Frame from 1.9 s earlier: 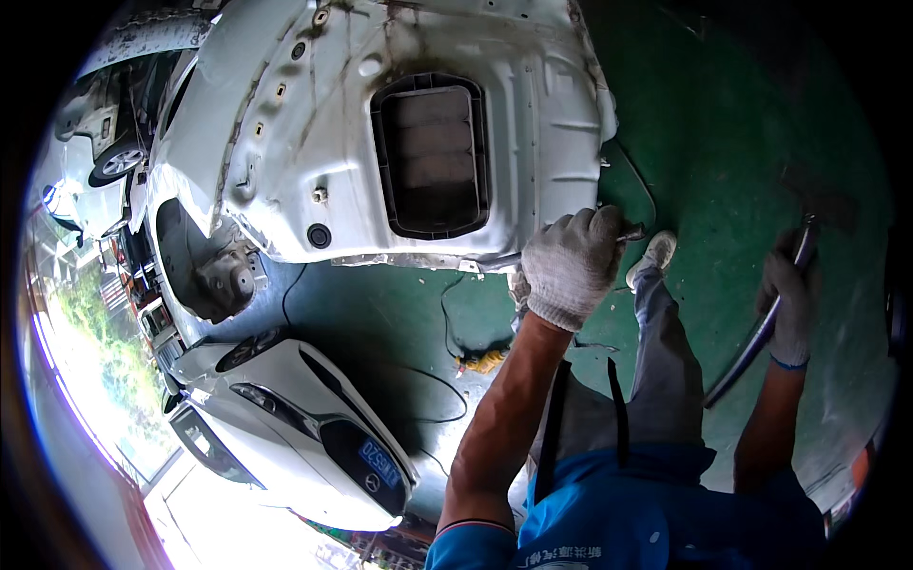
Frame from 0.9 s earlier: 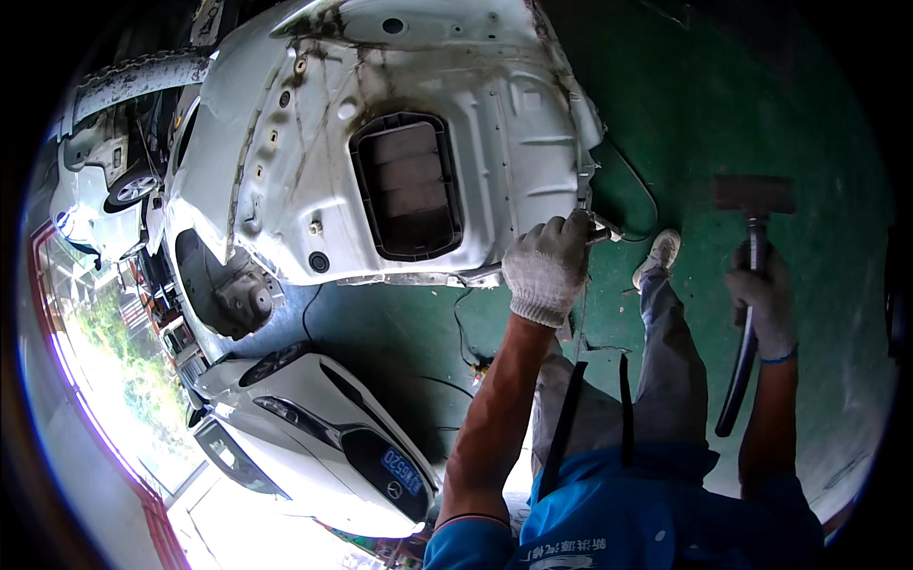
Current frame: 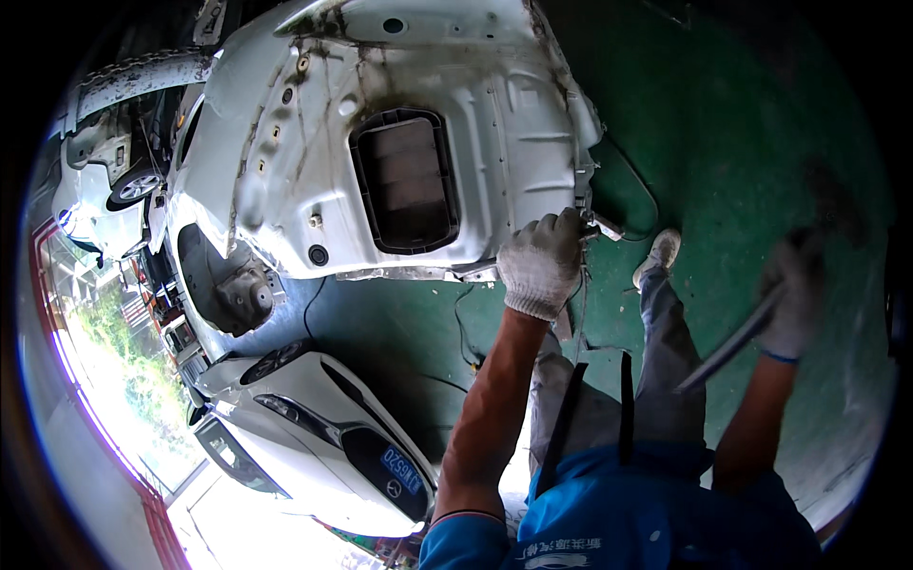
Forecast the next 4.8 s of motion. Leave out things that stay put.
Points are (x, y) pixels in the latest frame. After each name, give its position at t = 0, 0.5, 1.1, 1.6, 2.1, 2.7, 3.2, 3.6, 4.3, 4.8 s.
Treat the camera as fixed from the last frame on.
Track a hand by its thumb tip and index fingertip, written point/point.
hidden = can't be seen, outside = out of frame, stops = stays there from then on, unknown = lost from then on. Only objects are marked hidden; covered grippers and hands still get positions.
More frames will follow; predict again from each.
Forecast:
sledgehammer with metal handle: (787, 282) (735, 295) (652, 301) (543, 321) (467, 287) (480, 297) (585, 337) (656, 383) (638, 301) (625, 288)
steel chisel: (531, 256) (547, 293) (436, 334) (311, 307) (300, 248) (298, 251) (297, 248) (316, 253) (480, 303) (494, 298)
left hand: (575, 231)/(572, 228) (602, 274)/(596, 267) (456, 297)/(445, 272) (305, 297)/(297, 293) (299, 244)/(309, 248) (296, 246)/(308, 241) (292, 247)/(300, 235) (312, 253)/(311, 237) (508, 311)/(510, 312) (515, 320)/(512, 308)
right hand: (777, 249)/(775, 244) (716, 294)/(723, 287) (635, 321)/(647, 311) (534, 342)/(547, 303) (477, 308)/(487, 279) (481, 318)/(498, 295) (580, 359)/(600, 346) (650, 391)/(655, 394) (647, 343)/(653, 345) (651, 328)/(663, 319)

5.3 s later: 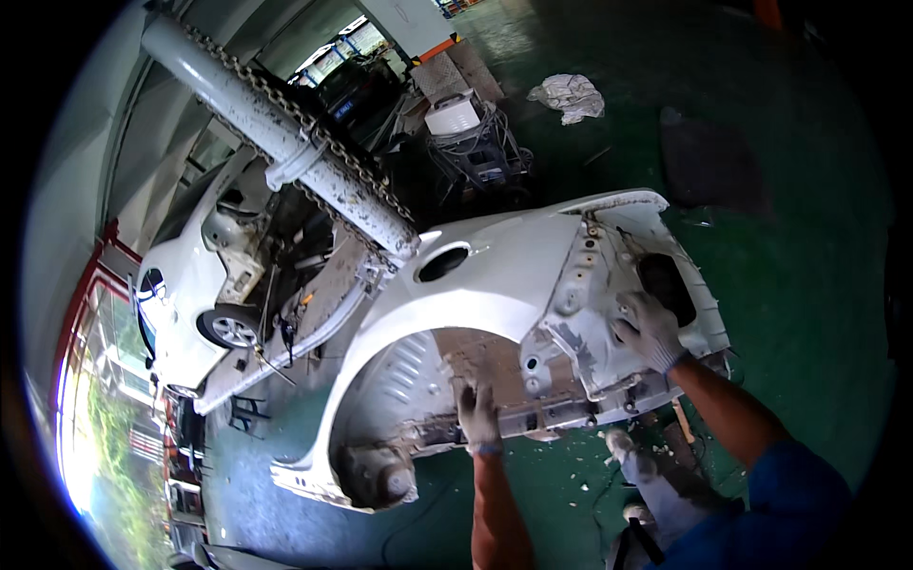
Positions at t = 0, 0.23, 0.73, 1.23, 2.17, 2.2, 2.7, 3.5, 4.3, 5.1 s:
white car rear quarter panel: (499, 316) (510, 323) (513, 321) (503, 330) (484, 377) (482, 379) (495, 370) (521, 397) (493, 396) (507, 392)
left hand: (482, 383)/(483, 381) (473, 273)/(454, 270) (474, 259)/(466, 275) (473, 271)/(473, 280) (348, 429)/(374, 417) (347, 431)/(375, 419) (364, 465)/(397, 457) unknown
right hand: (617, 322)/(625, 298) (595, 310)/(607, 285) (598, 316)/(605, 288) (605, 329)/(617, 305) (530, 337)/(529, 303) (531, 342)/(531, 308) (531, 364)/(535, 340) (511, 234)/(527, 237) (478, 228)/(508, 228) (483, 224)/(499, 218)

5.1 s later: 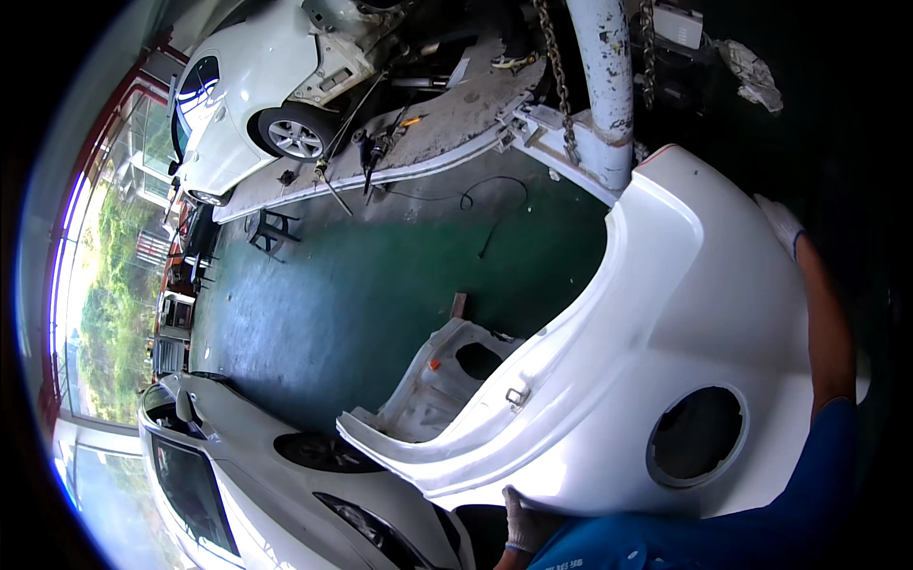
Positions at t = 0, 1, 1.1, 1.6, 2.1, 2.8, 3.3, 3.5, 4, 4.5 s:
white car rear quarter panel: (671, 370) (684, 300) (681, 297) (670, 285) (677, 290) (648, 298) (637, 296) (640, 298) (676, 297) (678, 248)
left hand: (502, 487)/(543, 477) (522, 407)/(560, 398) (523, 405)/(560, 397) (537, 391)/(569, 378) (546, 350)/(575, 334) (464, 412)/(488, 401) (469, 415)/(493, 406) (468, 417)/(493, 409) (469, 418)/(500, 421) (483, 350)/(516, 343)
right hand: (760, 202)/(762, 200) (731, 151)/(736, 168) (737, 156)/(742, 171) (755, 182)/(764, 181) (766, 211)/(771, 210) (702, 315)/(720, 315) (700, 338)/(722, 335) (697, 343)/(720, 340) (705, 344)/(729, 351) (712, 268)/(730, 280)

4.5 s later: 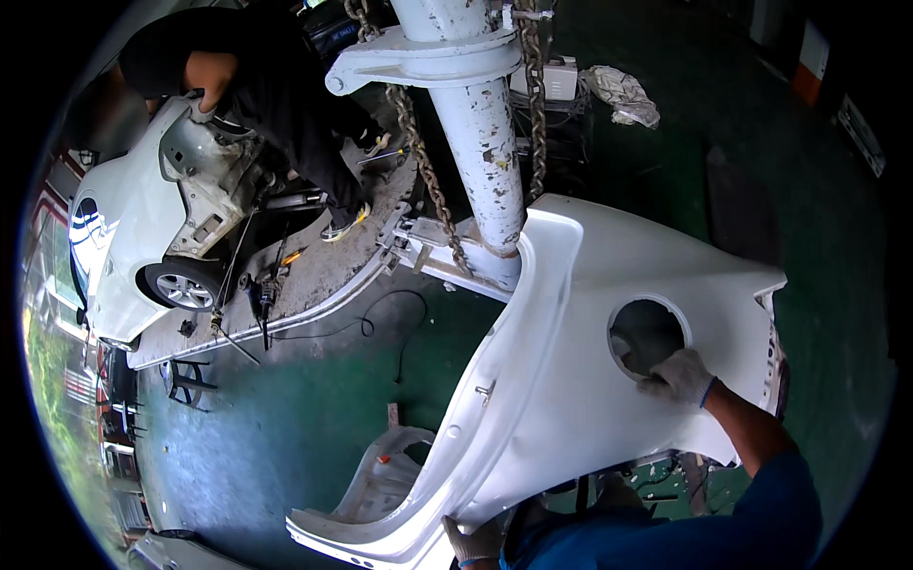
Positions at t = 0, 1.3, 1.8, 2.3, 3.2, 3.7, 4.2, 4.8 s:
white car rear quarter panel: (599, 370) (600, 350) (600, 327) (596, 322) (608, 298) stops
left hand: (441, 516)/(467, 495) (506, 505)/(510, 495) (590, 425)/(597, 377) (603, 442)/(630, 412) (652, 504)/(661, 495) (650, 510)/(646, 507) (609, 509)/(600, 508) (603, 525)/(594, 526)
right hand: (639, 389)/(659, 384) (663, 357)/(673, 342) outside outside (636, 553)/(637, 554) (661, 530)/(661, 530) (719, 488)/(721, 485) (728, 473)/(728, 470)

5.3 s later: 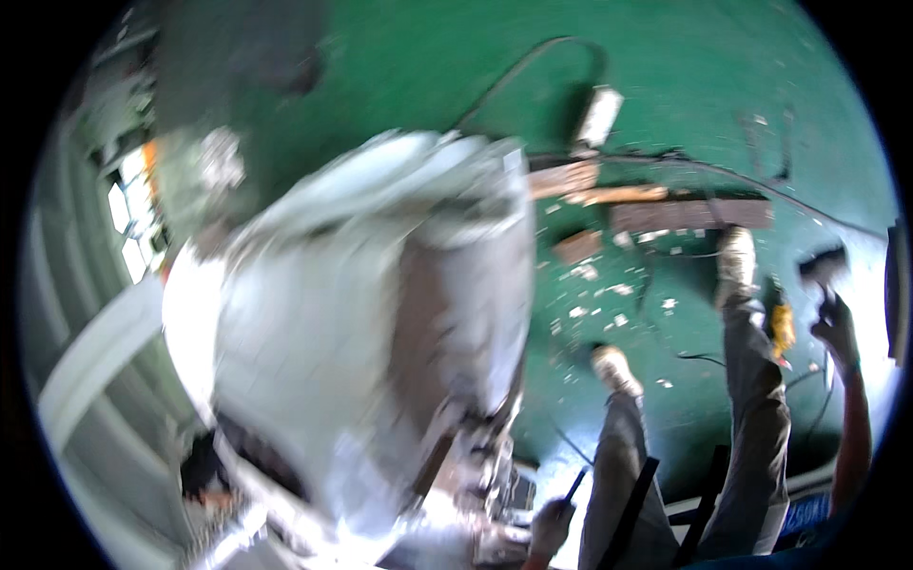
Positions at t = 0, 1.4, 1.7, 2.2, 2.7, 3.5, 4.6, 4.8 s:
sledgehammer with metal handle: (830, 306) (695, 527) (688, 526) outside outside (605, 552) (685, 525) (630, 520)
steel chisel: (569, 494) (518, 551) (490, 531) (493, 518) (490, 514) (491, 515) (497, 490) (508, 482)
left hand: (575, 505)/(570, 502) (564, 521)/(577, 514) (535, 502)/(545, 496) (532, 485)/(538, 480) (532, 485)/(540, 478) (525, 488)/(532, 484) (544, 454)/(555, 445) (548, 449)/(559, 438)
right hand: (818, 319)/(820, 308) (691, 512)/(693, 512) (682, 512)/(684, 513) (641, 561)/(649, 545) (594, 566)/(603, 557) (596, 542)/(602, 534) (671, 509)/(669, 508) (602, 518)/(608, 513)

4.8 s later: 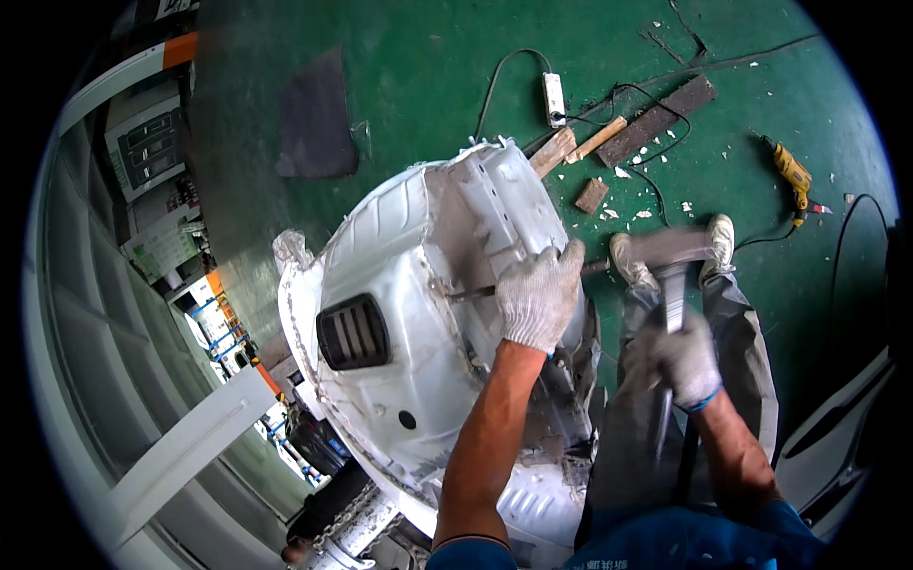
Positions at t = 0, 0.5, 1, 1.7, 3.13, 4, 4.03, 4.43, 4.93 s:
sledgehammer with metal handle: (672, 316) (654, 326) (648, 330) (729, 301) (716, 256) (697, 288) (709, 289) (819, 268) (776, 285)
steel chisel: (529, 281) (526, 290) (520, 293) (528, 289) (519, 281) (520, 288) (520, 289) (521, 294) (519, 299)
left hand: (564, 268)/(565, 253) (567, 278)/(567, 260) (566, 279)/(564, 267) (565, 252)/(560, 240) (554, 249)/(551, 243) (561, 263)/(553, 250) (562, 264)/(554, 250) (564, 269)/(556, 257) (560, 276)/(557, 270)
right hand: (650, 331)/(657, 330) (647, 338)/(656, 339) (644, 341)/(651, 341) (710, 304)/(714, 305) (695, 270)/(700, 264) (673, 292)/(675, 294) (680, 298)/(682, 295) (810, 236)/(799, 244) (759, 276)/(760, 281)

